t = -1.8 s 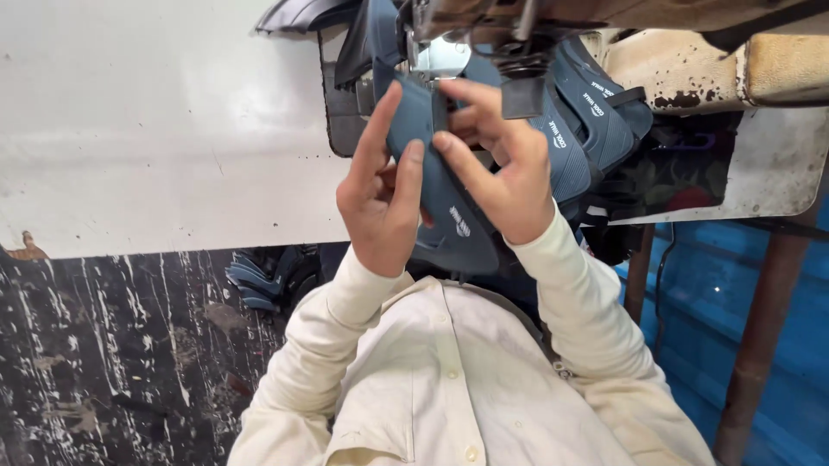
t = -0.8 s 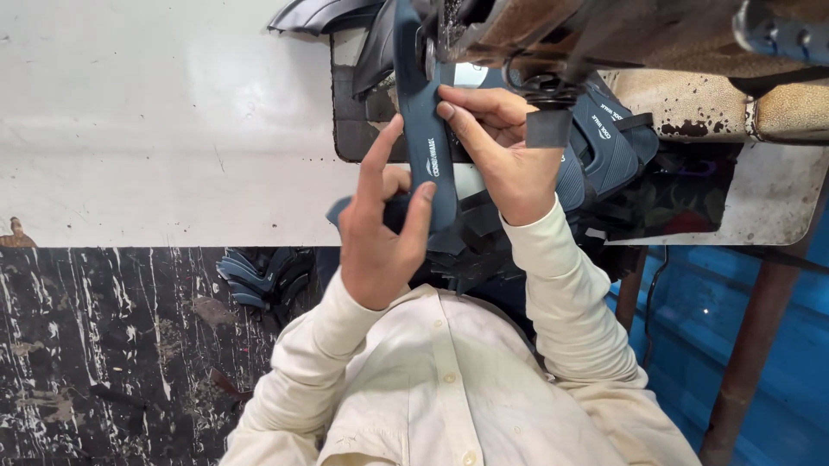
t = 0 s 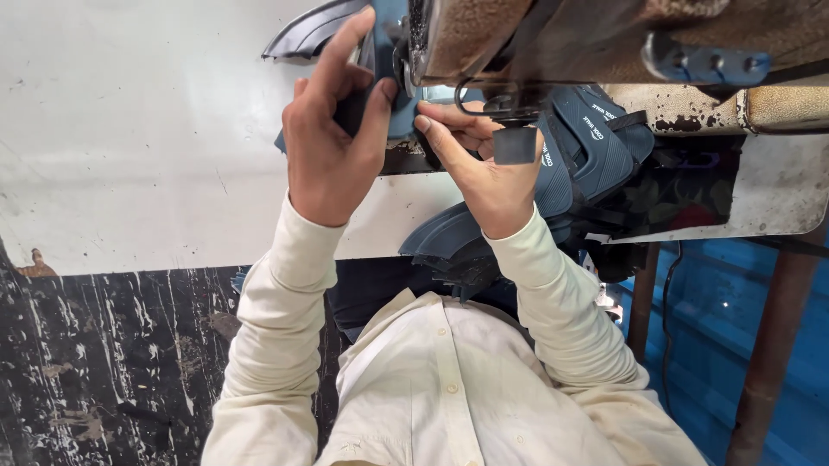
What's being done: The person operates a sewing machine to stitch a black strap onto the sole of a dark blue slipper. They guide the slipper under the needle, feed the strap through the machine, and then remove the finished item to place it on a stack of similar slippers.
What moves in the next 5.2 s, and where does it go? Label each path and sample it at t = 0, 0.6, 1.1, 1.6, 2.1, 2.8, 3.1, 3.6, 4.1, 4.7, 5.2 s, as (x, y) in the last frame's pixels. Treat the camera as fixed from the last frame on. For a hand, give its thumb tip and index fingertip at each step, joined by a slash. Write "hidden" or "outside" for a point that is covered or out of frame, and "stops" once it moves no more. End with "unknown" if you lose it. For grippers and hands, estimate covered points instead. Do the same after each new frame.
dark blue slipper upper with black strap: (389, 84) (376, 41) (373, 26) (379, 47) (354, 67) (382, 81) (384, 86) (373, 63) (334, 77) (334, 77) hidden
dark blue slipper upper with black strap: (553, 168) (553, 168) (553, 168) (553, 168) (553, 168) (553, 168) (553, 168) (497, 236) (429, 228) (407, 184) (393, 128)
left hand: (385, 90)/(367, 26) (403, 86)/(407, 66) (400, 72)/(402, 60) (390, 86)/(388, 67) (392, 96)/(389, 86) (407, 192)/(364, 133) (393, 159)/(359, 94) (400, 157)/(379, 108) (399, 166)/(375, 113) (412, 205)/(366, 138) (383, 150)/(368, 87)
right hand: (428, 126)/(426, 105) (562, 131)/(578, 108) (813, 229)/(820, 214) (810, 245)/(823, 231) (462, 147)/(461, 119) (423, 131)/(417, 111) (479, 141)/(522, 105) (478, 229)/(507, 174) (432, 149)/(428, 122) (428, 133)/(423, 111) (426, 132)/(422, 110)

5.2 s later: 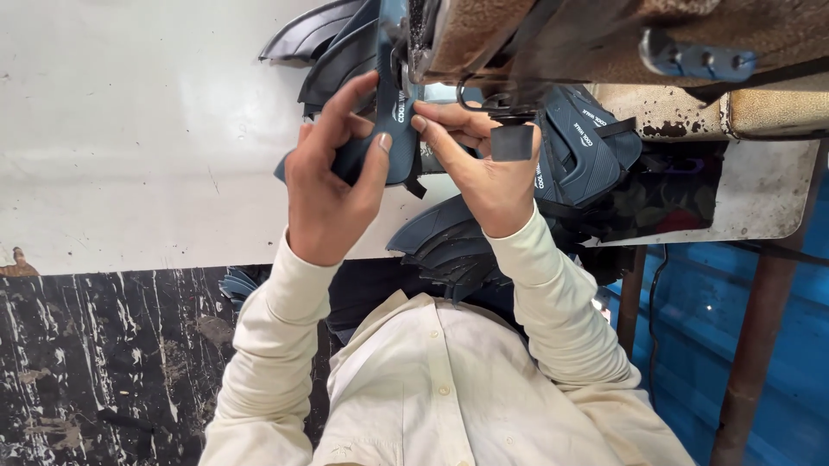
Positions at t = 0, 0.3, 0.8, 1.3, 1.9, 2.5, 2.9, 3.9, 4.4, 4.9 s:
dark blue slipper upper with black strap: (395, 116) (392, 74) (379, 34) (354, 23) (374, 47) (352, 72) (367, 55) (387, 76) (355, 56) (345, 78)
dark blue slipper upper with black strap: hidden hidden hidden (486, 186) (486, 186) (486, 186) hidden hidden (504, 187) (417, 234)
left hand: (382, 141)/(368, 76) (384, 95)/(372, 25) (400, 89)/(400, 61) (377, 72)/(383, 49) (387, 89)/(388, 58) (398, 112)/(395, 82) (402, 129)/(379, 76) (391, 147)/(357, 82) (379, 126)/(357, 74) (405, 169)/(373, 113)
right hand: (425, 125)/(422, 102) (426, 122)/(423, 100) (464, 111)/(461, 96) unknown

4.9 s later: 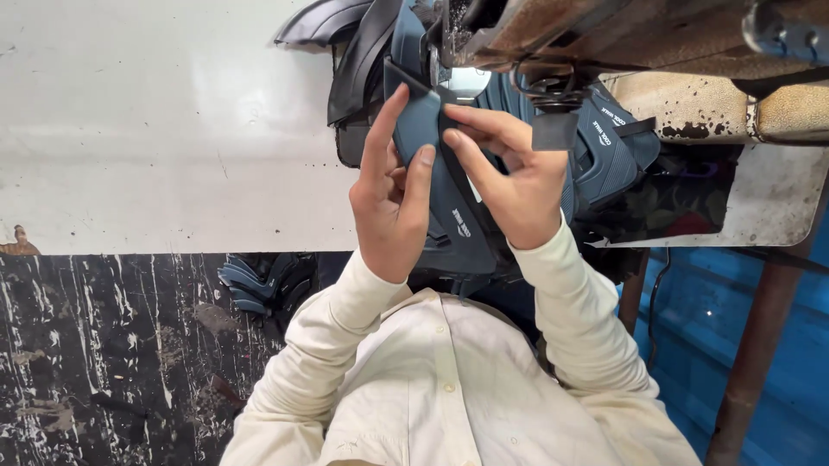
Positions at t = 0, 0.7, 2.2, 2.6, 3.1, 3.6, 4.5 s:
dark blue slipper upper with black strap: (453, 217) (432, 140) outside (397, 15) (411, 29) (404, 56) (406, 53)
left hand: (427, 154)/(397, 93) (415, 173)/(386, 97) (409, 46)/(414, 27) (411, 69)/(416, 37) (425, 70)/(427, 51) (429, 101)/(418, 53) (412, 125)/(383, 43)
right hand: (454, 141)/(461, 104) (451, 114)/(446, 93) outside (818, 213)/outside (704, 222)/(719, 171) (452, 118)/(449, 93) (537, 160)/(576, 105)

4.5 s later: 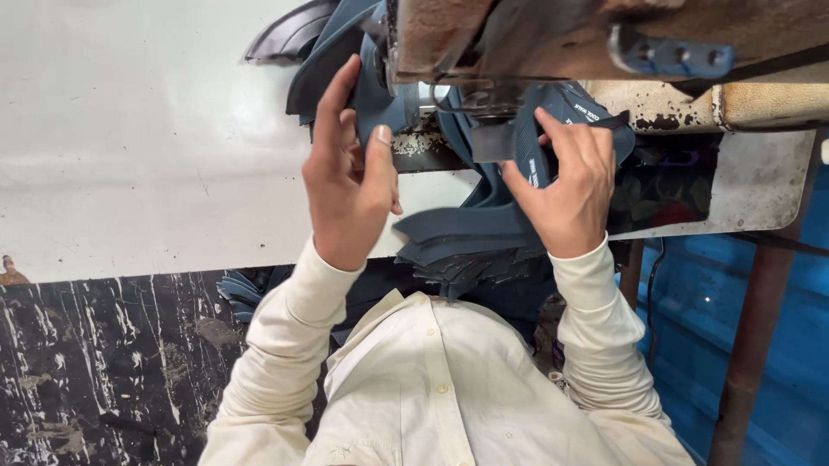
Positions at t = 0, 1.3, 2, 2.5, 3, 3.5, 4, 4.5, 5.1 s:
dark blue slipper upper with black strap: (365, 71) (331, 86) hidden hidden hidden hidden hidden hidden hidden
dark blue slipper upper with black strap: (531, 175) (407, 176) (381, 84) (367, 40) (349, 23) (366, 58) (347, 68) (359, 51) (386, 84)
left hand: (381, 138)/(346, 62) (402, 164)/(361, 98) (375, 100)/(361, 38) (383, 94)/(373, 47) (378, 68)/(382, 59) (381, 88)/(372, 43) (392, 100)/(388, 86) (392, 133)/(368, 78) (388, 138)/(355, 71)
right hand: (511, 164)/(543, 109) (422, 129)/(416, 106) (418, 125)/(416, 105) (457, 119)/(460, 100) (814, 199)/(809, 196) (793, 196)/(794, 189) (522, 176)/(515, 149) (417, 130)/(413, 110) (483, 167)/(522, 116)

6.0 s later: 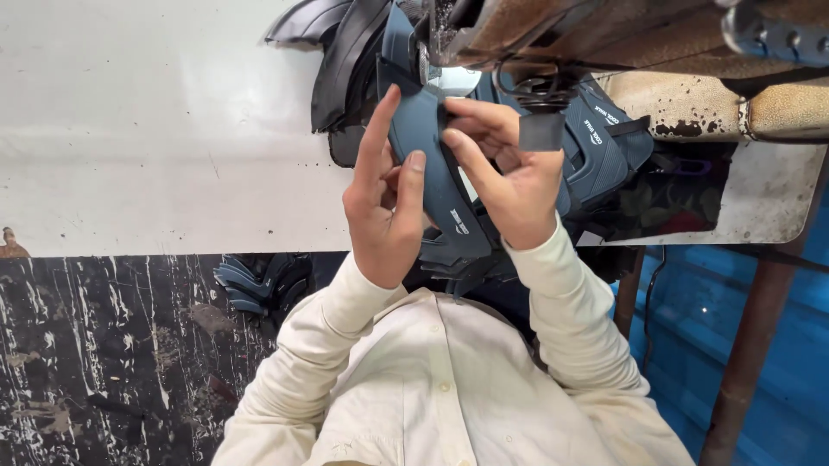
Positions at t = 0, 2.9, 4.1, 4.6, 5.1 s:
dark blue slipper upper with black strap: (451, 214) (393, 49) (397, 46) (407, 46) (390, 21)
dark blue slipper upper with black strap: hidden (552, 191) (552, 191) (541, 161) (496, 195)
left hand: (416, 161)/(385, 94) (402, 75)/(402, 36) (414, 145)/(376, 95) (398, 131)/(367, 64) (410, 131)/(382, 73)
right hand: (451, 140)/(457, 102) (797, 226)/outside (434, 110)/(433, 86) (501, 153)/(546, 107) (476, 204)/(507, 155)

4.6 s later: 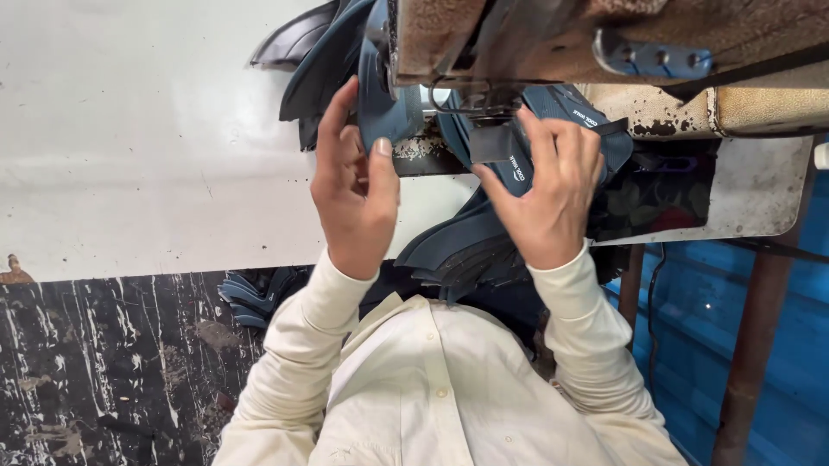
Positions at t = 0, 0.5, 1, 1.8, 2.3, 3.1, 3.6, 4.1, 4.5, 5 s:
dark blue slipper upper with black strap: (376, 71) (356, 52) (318, 72) (318, 72) hidden hidden hidden hidden hidden hidden
dark blue slipper upper with black strap: (516, 171) (473, 205) (432, 214) (383, 142) (376, 78) (347, 44) (347, 44) (346, 51) (332, 82) (363, 45)
left hand: (381, 148)/(348, 87) (392, 148)/(360, 94) (399, 149)/(373, 100) (382, 168)/(353, 103) (378, 90)/(355, 28) (378, 89)/(380, 68) (378, 90)/(379, 59) (390, 96)/(384, 80) (385, 119)/(381, 92) (406, 180)/(357, 116)
right hand: (484, 164)/(523, 118) (462, 214)/(487, 166) (428, 132)/(424, 108) (418, 130)/(415, 110) (419, 125)/(418, 104) (780, 209)/(769, 191) (818, 213)/(817, 193) (723, 234)/(732, 201) (421, 135)/(419, 112) (420, 131)/(414, 110)

